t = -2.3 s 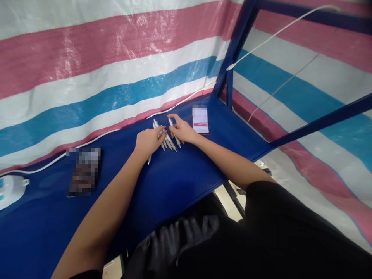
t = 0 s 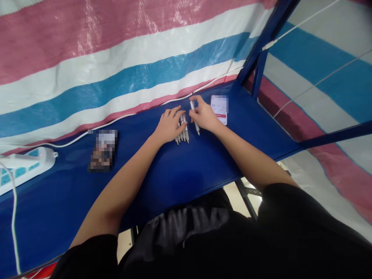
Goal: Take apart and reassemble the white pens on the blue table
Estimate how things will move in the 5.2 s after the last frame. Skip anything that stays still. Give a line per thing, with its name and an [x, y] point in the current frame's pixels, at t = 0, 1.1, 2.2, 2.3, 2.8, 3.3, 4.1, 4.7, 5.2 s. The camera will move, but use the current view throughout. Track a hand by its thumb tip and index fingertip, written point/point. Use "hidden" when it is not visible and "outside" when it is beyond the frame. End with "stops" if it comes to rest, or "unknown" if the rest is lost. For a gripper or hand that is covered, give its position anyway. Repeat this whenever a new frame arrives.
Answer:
white pen with grey grip: [195, 118] [193, 120] [186, 120] [187, 122] [187, 120] [190, 121] stops
left hand: [185, 123]/[185, 113] [184, 128]/[184, 117] [178, 120]/[179, 112] [178, 119]/[178, 112] [180, 116]/[182, 111] [181, 118]/[178, 120] [184, 120]/[179, 115] [183, 120]/[177, 117] [182, 120]/[177, 121]
right hand: [190, 114]/[186, 101] [188, 114]/[184, 102] [181, 113]/[180, 102] [180, 113]/[180, 103] [181, 112]/[182, 101] [185, 113]/[185, 103] [186, 115]/[185, 102] [185, 112]/[186, 105] [184, 112]/[186, 106]

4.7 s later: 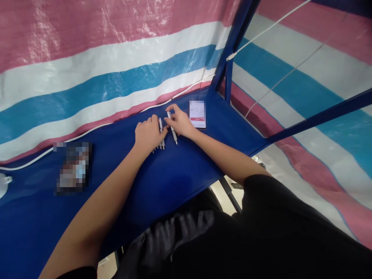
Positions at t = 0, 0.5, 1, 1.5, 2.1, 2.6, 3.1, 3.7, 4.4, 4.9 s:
white pen with grey grip: [162, 130] [161, 130] [157, 124] [151, 120] [152, 116] [154, 118] [150, 116] [159, 116] stops
left hand: [165, 127]/[159, 124] [163, 126]/[159, 128] [154, 118]/[154, 123] [151, 112]/[149, 120] [151, 110]/[147, 106] [149, 102]/[150, 108] [140, 103]/[144, 109] [155, 117]/[152, 120] [156, 119]/[156, 122] [156, 119]/[155, 121]
right hand: [165, 119]/[166, 112] [165, 119]/[166, 112] [163, 120]/[164, 112] [165, 120]/[163, 111] [149, 123]/[166, 133] [157, 124]/[171, 128] [159, 118]/[167, 123] [166, 102]/[173, 106] [182, 92]/[181, 92] [184, 88]/[182, 90]

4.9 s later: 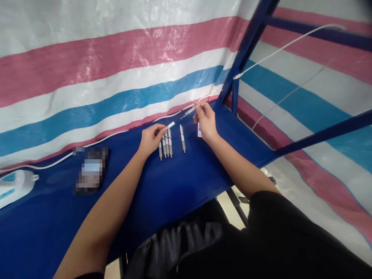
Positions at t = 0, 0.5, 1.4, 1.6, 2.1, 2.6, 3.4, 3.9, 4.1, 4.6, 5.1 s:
white pen with grey grip: [170, 126] [171, 127] [170, 125] [172, 126] [167, 127] [167, 127] [164, 126] [180, 131] stops
left hand: [167, 128]/[166, 130] [168, 128]/[167, 131] [166, 127]/[165, 130] [166, 126]/[166, 129] [162, 125]/[159, 125] [161, 126]/[157, 125] [160, 118]/[154, 120] [172, 126]/[168, 121] [167, 128]/[166, 129] [170, 132]/[168, 133] [169, 132]/[169, 133]
right hand: [195, 102]/[192, 104] [196, 102]/[192, 104] [180, 116]/[183, 120] [181, 113]/[187, 125] [176, 123]/[182, 127] [175, 123]/[182, 129] [173, 133]/[180, 142] [173, 138]/[172, 117] [175, 135]/[174, 116] stops

